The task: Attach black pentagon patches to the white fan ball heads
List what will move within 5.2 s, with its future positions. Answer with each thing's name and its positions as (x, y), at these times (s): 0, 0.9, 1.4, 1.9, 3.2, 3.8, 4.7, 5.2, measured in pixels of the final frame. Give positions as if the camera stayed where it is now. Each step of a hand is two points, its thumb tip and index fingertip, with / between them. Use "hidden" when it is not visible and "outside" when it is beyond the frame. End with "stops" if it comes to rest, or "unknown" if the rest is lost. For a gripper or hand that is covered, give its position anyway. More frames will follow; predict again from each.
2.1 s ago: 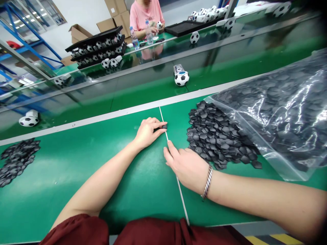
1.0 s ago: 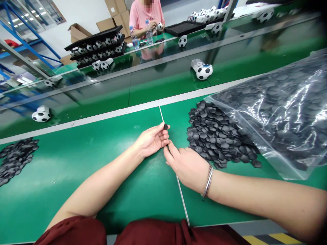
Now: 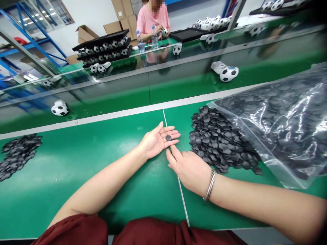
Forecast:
black pentagon patch: (169, 138) (167, 138) (166, 138) (167, 139) (171, 143) (172, 145) (176, 134) (173, 135)
left hand: (162, 123)/(175, 128) (161, 120)/(171, 132) (156, 119)/(171, 126) (155, 118)/(175, 125) (161, 117)/(163, 120) (165, 121)/(164, 121) (179, 141)/(178, 134) (176, 141)/(177, 135)
right hand: (171, 164)/(167, 151) (173, 161)/(168, 152) (171, 163)/(167, 151) (171, 144)/(168, 141) (174, 144)/(171, 144) (174, 144)/(175, 145) (180, 134)/(177, 134) (178, 139)/(168, 134)

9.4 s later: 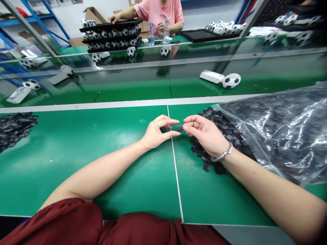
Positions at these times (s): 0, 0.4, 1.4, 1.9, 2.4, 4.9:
white ball-head handheld fan: (61, 76) (61, 76) (61, 76) (61, 76) (61, 76) (118, 64)
left hand: (181, 136)/(180, 124) (180, 135)/(180, 126) (180, 135)/(174, 127) (181, 138)/(176, 125) (180, 134)/(176, 126) (117, 77)/(112, 76)

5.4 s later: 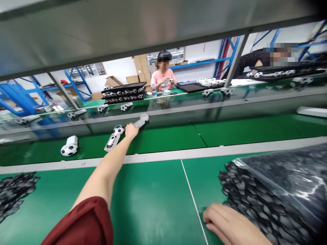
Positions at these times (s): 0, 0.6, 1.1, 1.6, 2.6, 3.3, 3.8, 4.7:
black pentagon patch: hidden (212, 219) (214, 223) outside (205, 241) (204, 237) (203, 238) outside
white ball-head handheld fan: (141, 122) (174, 230) outside outside outside outside outside outside
left hand: (138, 125)/(134, 124) outside/(146, 230) (214, 242)/(198, 192) outside/(200, 197) outside/(202, 201) outside/(202, 203) outside/(195, 195) outside/(195, 193)
right hand: (209, 220)/(209, 228) (217, 226)/(216, 219) (218, 229)/(218, 223) outside outside/(199, 209) (205, 243)/(199, 207) outside outside

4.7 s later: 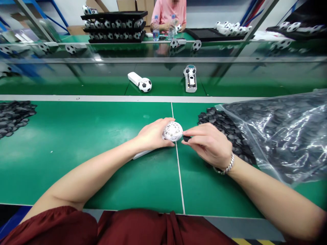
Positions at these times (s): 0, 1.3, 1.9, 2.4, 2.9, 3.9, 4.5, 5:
black pentagon patch: (186, 139) (174, 138) (174, 138) (168, 137) (166, 136) hidden (166, 135) (163, 136)
white ball-head handheld fan: (163, 137) (163, 137) (163, 137) (159, 133) (157, 130) (154, 130) (156, 130) (159, 128)
black pentagon patch: hidden hidden hidden hidden (195, 136) (183, 132) (182, 130) (176, 138)
left hand: (174, 145)/(176, 120) (179, 145)/(176, 121) (177, 142)/(178, 122) (163, 137)/(171, 121) (161, 135)/(174, 119) (180, 134)/(180, 135) (177, 142)/(171, 119) (176, 143)/(177, 122)
right hand: (186, 143)/(186, 145) (179, 139)/(175, 139) (175, 139)/(175, 125) (199, 126)/(200, 128) (197, 139)/(198, 142) (186, 134)/(184, 135) (185, 131)/(185, 131) (179, 138)/(179, 138)

